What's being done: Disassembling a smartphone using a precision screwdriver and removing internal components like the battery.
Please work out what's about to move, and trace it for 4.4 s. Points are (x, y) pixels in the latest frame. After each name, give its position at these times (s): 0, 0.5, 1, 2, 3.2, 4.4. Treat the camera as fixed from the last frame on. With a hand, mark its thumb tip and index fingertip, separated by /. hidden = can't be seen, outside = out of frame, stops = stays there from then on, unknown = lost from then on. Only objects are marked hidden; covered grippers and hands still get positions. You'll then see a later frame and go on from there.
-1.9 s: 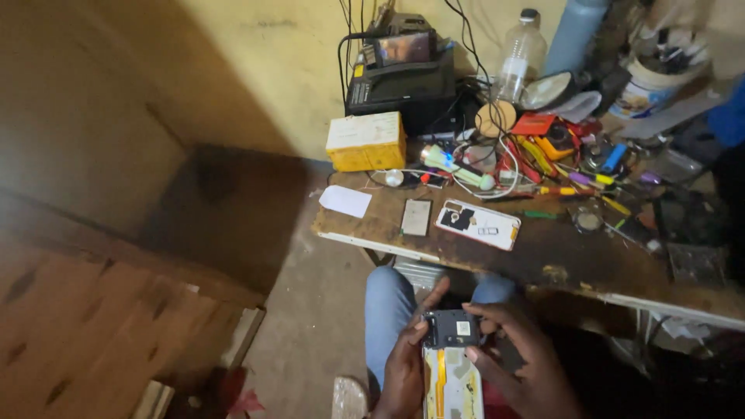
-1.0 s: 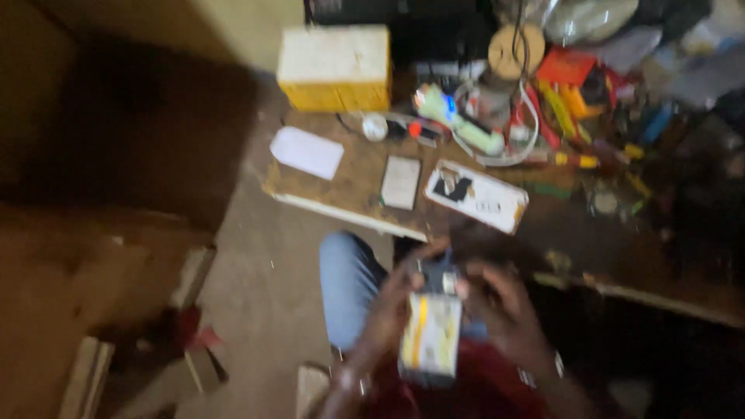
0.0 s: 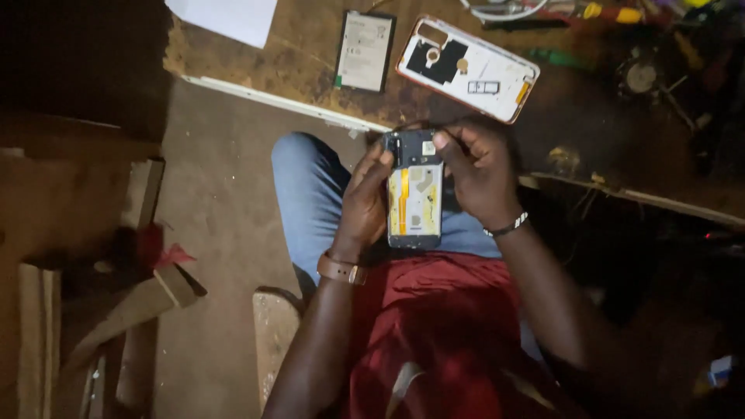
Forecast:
opened smartphone: (414, 190) (415, 189) (421, 196) (421, 211) (432, 248) (424, 260)
left hand: (389, 156)/(409, 135) (391, 154)/(404, 129) (376, 168)/(396, 153) (392, 188)/(410, 166) (414, 248)/(418, 162) (391, 227)/(417, 204)
right hand: (439, 135)/(432, 145) (441, 133)/(432, 147) (439, 133)/(431, 152) (418, 175)/(416, 137) (421, 187)/(424, 176) (454, 221)/(456, 220)

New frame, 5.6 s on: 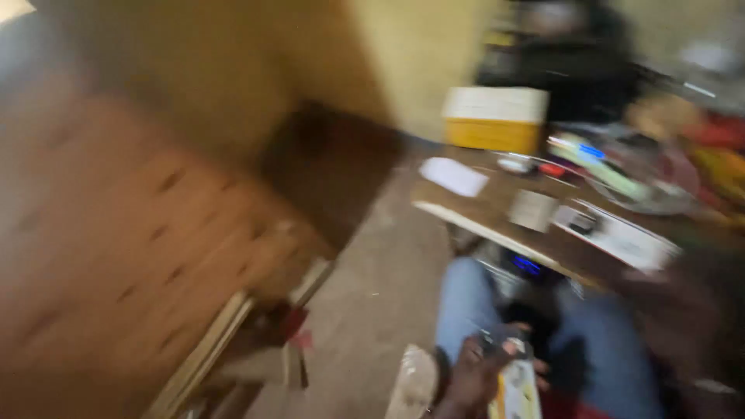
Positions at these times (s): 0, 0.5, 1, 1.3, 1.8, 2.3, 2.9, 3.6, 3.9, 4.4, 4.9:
opened smartphone: (514, 384) (429, 324) (420, 291) (421, 278) (417, 276) (429, 322) (474, 380) (472, 390) (473, 390) (472, 388) (465, 380)
green precision screwdriver: hidden (592, 230) (569, 231) (501, 209) (490, 211) (516, 268) (535, 344) (548, 350) (547, 353) (547, 350) (541, 376)
left hand: (495, 337)/(502, 319) (426, 289)/(432, 269) (412, 252)/(413, 241) (416, 243)/(417, 231) (411, 243)/(416, 229) (422, 279)/(431, 263) (466, 334)/(485, 316) (466, 343)/(487, 321) (467, 342)/(489, 321) (464, 343)/(486, 322) (464, 337)/(477, 317)
right hand: (525, 333)/(535, 314) (604, 250)/(612, 239) (578, 220)/(569, 232) (500, 208)/(499, 208) (489, 208)/(487, 214) (521, 266)/(522, 259) (529, 350)/(527, 336) (545, 358)/(542, 341) (545, 362)/(537, 345) (547, 351)/(543, 341) (524, 368)/(525, 358)

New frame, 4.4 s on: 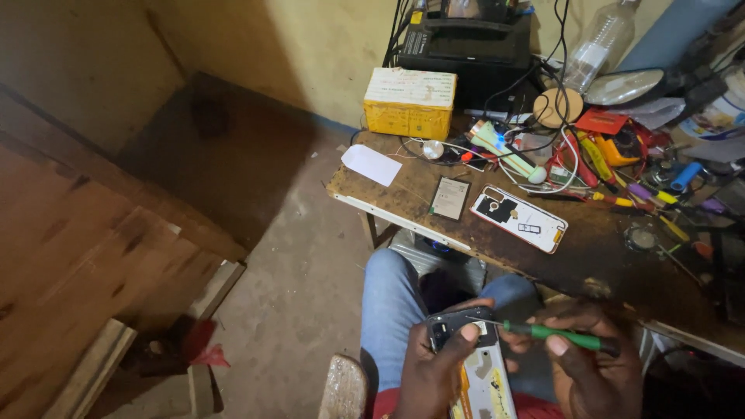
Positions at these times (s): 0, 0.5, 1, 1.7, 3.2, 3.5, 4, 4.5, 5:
opened smartphone: (478, 374) (470, 364) (432, 282) (427, 271) (431, 276) (430, 275) (425, 271) stops
green precision screwdriver: (552, 334) (553, 363) (464, 273) (443, 239) (455, 256) (476, 202) (465, 179) stops
left hand: (475, 327)/(493, 304) (473, 320)/(483, 299) (433, 252)/(436, 236) (422, 234)/(432, 233) (427, 238)/(433, 236) (425, 236)/(435, 235) (395, 239)/(428, 228) stops
right hand: (556, 337)/(551, 326) (537, 355)/(540, 345) (450, 277)/(456, 270) (438, 241)/(433, 216) (450, 256)/(446, 247) (466, 211)/(467, 196) (461, 174)/(458, 178) stops

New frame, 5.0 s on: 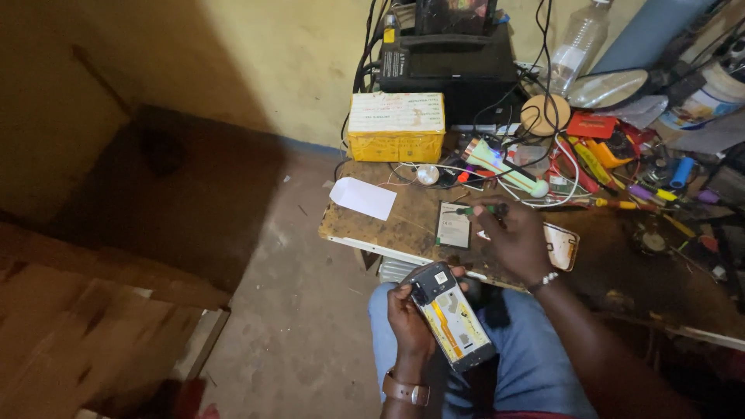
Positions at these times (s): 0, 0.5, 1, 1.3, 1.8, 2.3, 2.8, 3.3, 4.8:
opened smartphone: (449, 317) (460, 325) (458, 325) (457, 325) (456, 325) (456, 323) (461, 321) (468, 321) (445, 318)
green precision screwdriver: (477, 209) (490, 278) (490, 285) (487, 284) (488, 285) (479, 302) (478, 295) (496, 299) (493, 213)
left hand: (410, 287)/(443, 268) (433, 286)/(448, 258) (428, 293)/(448, 257) (428, 294)/(448, 259) (426, 294)/(447, 261) (435, 293)/(451, 260) (442, 286)/(452, 257) (446, 285)/(457, 261) (410, 272)/(427, 255)
right hand: (476, 209)/(470, 210) (475, 282)/(467, 267) (478, 285)/(472, 279) (475, 287)/(469, 279) (474, 290)/(469, 280) (467, 301)/(455, 291) (473, 304)/(460, 275) (479, 291)/(472, 267) (492, 209)/(489, 218)

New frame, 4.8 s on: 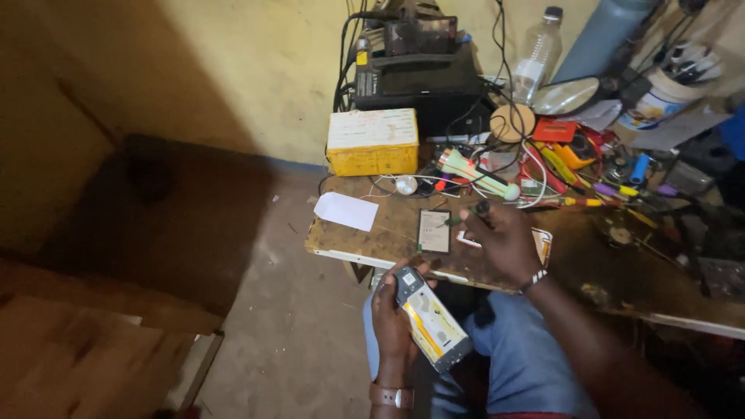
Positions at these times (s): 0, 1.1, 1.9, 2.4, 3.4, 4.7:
opened smartphone: (428, 319) (426, 303) (431, 320) (433, 318) (443, 324) (443, 323)
green precision screwdriver: (466, 216) (477, 245) (472, 291) (488, 281) (503, 285) (467, 269)
left hand: (392, 277)/(408, 260) (381, 294)/(416, 263) (410, 302)/(420, 257) (423, 288)/(423, 259) (424, 290)/(422, 265) (431, 293)/(422, 292)
right hand: (464, 213)/(463, 222) (482, 248)/(487, 249) (474, 291)/(458, 291) (499, 283)/(487, 275) (505, 288)/(490, 290) (449, 278)/(451, 256)

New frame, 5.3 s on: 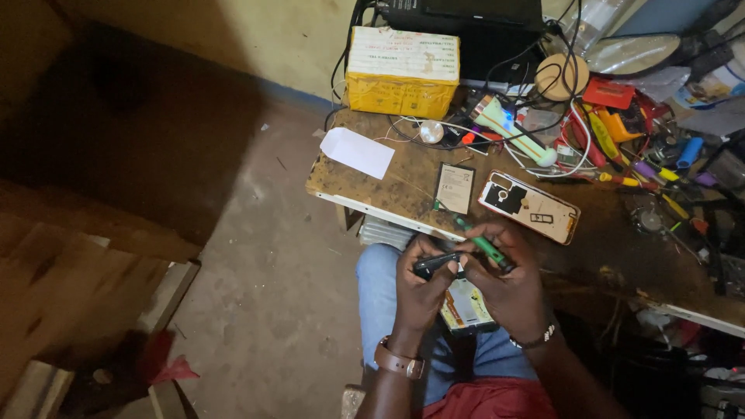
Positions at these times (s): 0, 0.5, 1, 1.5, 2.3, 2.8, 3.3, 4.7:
opened smartphone: (460, 293) (454, 296) (453, 296) (441, 281) stops
green precision screwdriver: (483, 244) (502, 247) (523, 278) (480, 292) (459, 284) (456, 283) (455, 283) (454, 291)
left hand: (455, 257)/(442, 261) (434, 252)/(438, 243) (428, 249)/(428, 248) (387, 248)/(427, 221) stops
right hand: (467, 254)/(470, 232) (484, 256)/(489, 235) (518, 283)/(506, 260) (477, 296)/(464, 280) (453, 285)/(439, 273) (449, 284)/(435, 273) (448, 283)/(436, 273) (443, 296)/(432, 284)

